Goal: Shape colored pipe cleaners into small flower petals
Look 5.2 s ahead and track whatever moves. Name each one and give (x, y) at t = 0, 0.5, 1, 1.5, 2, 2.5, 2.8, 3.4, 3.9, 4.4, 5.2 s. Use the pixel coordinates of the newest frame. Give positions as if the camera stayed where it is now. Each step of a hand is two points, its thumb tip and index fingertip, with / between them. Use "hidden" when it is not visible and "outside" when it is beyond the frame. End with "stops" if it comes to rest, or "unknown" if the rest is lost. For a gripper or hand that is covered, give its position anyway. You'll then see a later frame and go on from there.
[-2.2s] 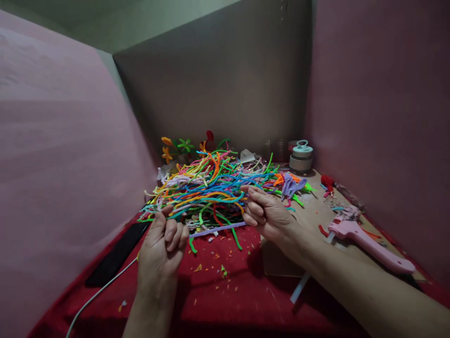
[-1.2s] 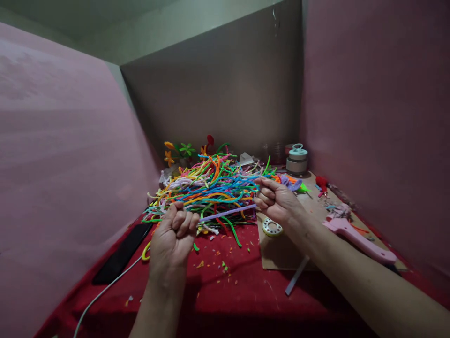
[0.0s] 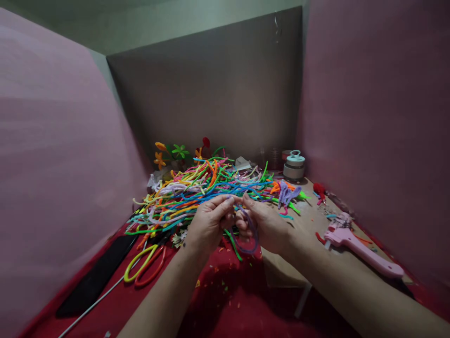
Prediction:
light purple pipe cleaner: (253, 239) (228, 212) (228, 223) (228, 228) (224, 227) (224, 198) (221, 201) (223, 199) (225, 198) (223, 202) (233, 211)
left hand: (234, 199)/(240, 201) (210, 190)/(213, 194) (205, 189)/(207, 193) (206, 191)/(211, 193) (200, 189)/(205, 192) (243, 213)/(246, 215) (237, 209)/(239, 212) (238, 209)/(239, 211) (239, 213)/(237, 214) (233, 205)/(232, 211) (238, 209)/(232, 214)
right hand: (242, 196)/(231, 206) (235, 219)/(235, 220) (239, 232)/(234, 238) (235, 230)/(231, 236) (231, 238)/(232, 247) (240, 216)/(240, 226) (241, 218)/(238, 230) (237, 221)/(238, 227) (237, 223)/(240, 227) (236, 224)/(241, 229) (237, 227)/(243, 231)

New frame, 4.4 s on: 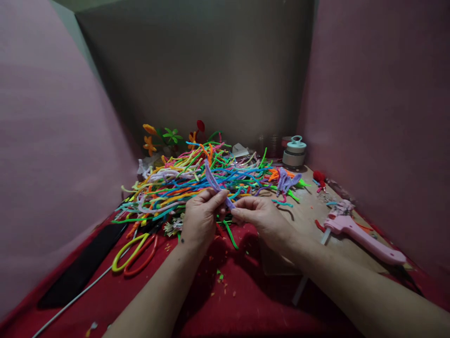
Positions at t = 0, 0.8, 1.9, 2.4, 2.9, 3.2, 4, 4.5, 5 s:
light purple pipe cleaner: (217, 188) (228, 198) (237, 200) (232, 206) (224, 224) (231, 198) (238, 195) (240, 193) (241, 198)
left hand: (229, 191)/(227, 198) (234, 195)/(228, 202) (237, 204)/(238, 202) (233, 211)/(235, 214) (231, 217)/(223, 225) (231, 207)/(230, 202) (236, 210)/(234, 216) (232, 211)/(237, 211) (233, 210)/(240, 209)
right hand: (232, 212)/(236, 217) (232, 215)/(239, 219) (238, 211)/(242, 214) (241, 217)/(245, 221) (240, 222)/(236, 229) (240, 208)/(239, 215) (242, 212)/(239, 223) (238, 211)/(235, 213) (239, 211)/(243, 216)

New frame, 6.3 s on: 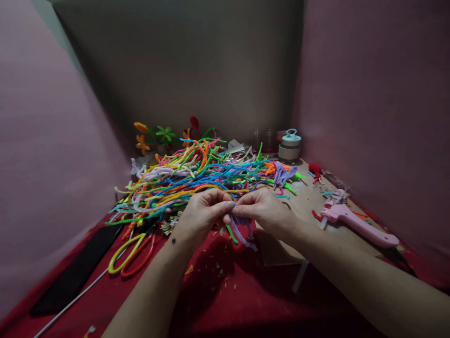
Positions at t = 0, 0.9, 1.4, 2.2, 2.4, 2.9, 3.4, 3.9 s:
light purple pipe cleaner: (237, 221) (242, 202) (247, 198) (244, 195) (243, 194) (240, 201) (241, 198) (239, 196)
left hand: (235, 203)/(231, 206) (245, 205)/(240, 209) (247, 216)/(245, 224) (249, 207)/(246, 216) (248, 207)/(246, 220) (246, 208)/(243, 220) (247, 203)/(245, 217) (243, 201)/(241, 216)
right hand: (233, 212)/(235, 220) (238, 197)/(242, 199) (244, 189)/(249, 192) (241, 194)/(244, 195) (238, 198)/(240, 198) (242, 190)/(241, 192) (242, 190)/(245, 199) (241, 190)/(244, 200)

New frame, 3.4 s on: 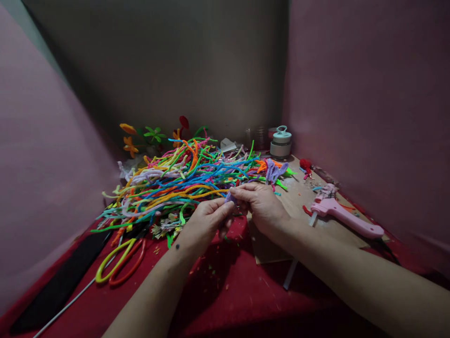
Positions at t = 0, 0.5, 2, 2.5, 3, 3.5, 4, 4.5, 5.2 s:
left hand: (236, 203)/(235, 216) (232, 201)/(231, 216) (225, 203)/(231, 203) (226, 208)/(227, 212) (222, 213)/(221, 219) (223, 216)/(224, 220) (223, 216)/(224, 219) (222, 210)/(224, 212) (220, 212)/(225, 212)
right hand: (230, 190)/(234, 198) (230, 190)/(233, 200) (229, 191)/(234, 196) (233, 202)/(237, 206) (228, 207)/(225, 212) (231, 209)/(227, 215) (230, 211)/(228, 217) (231, 211)/(232, 214) (234, 212)/(234, 215)

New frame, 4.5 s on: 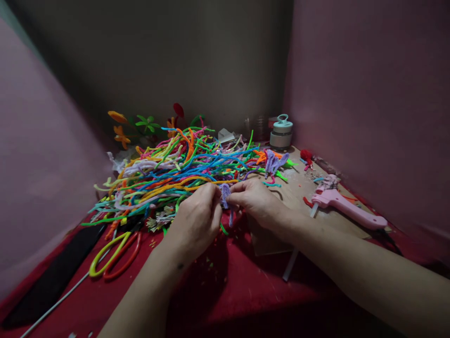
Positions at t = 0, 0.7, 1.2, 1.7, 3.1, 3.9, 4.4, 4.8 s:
right hand: (229, 203)/(230, 207) (232, 204)/(231, 207) (227, 204)/(224, 204) (226, 194)/(229, 193) (220, 196)/(219, 185) (224, 202)/(225, 199) stops

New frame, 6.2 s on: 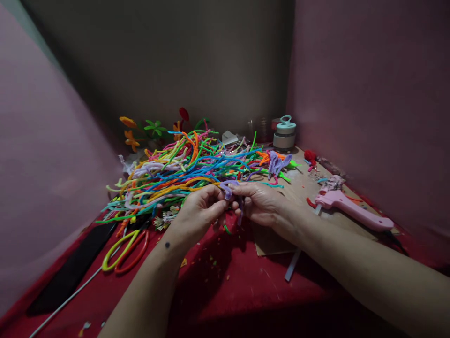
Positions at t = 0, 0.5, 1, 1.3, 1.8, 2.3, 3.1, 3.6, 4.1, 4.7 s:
light purple pipe cleaner: (229, 190) (232, 188) (231, 187) (231, 185) (229, 182) (223, 176) (227, 176) (226, 177) (227, 181) (224, 177)
left hand: (233, 203)/(227, 202) (224, 213)/(231, 193) (226, 204)/(228, 201) (229, 197)/(226, 200) (225, 193)/(224, 198) (221, 188)/(218, 192) (225, 191)/(224, 191) (226, 190)/(223, 193) (224, 193)/(224, 194) (221, 188)/(220, 189)

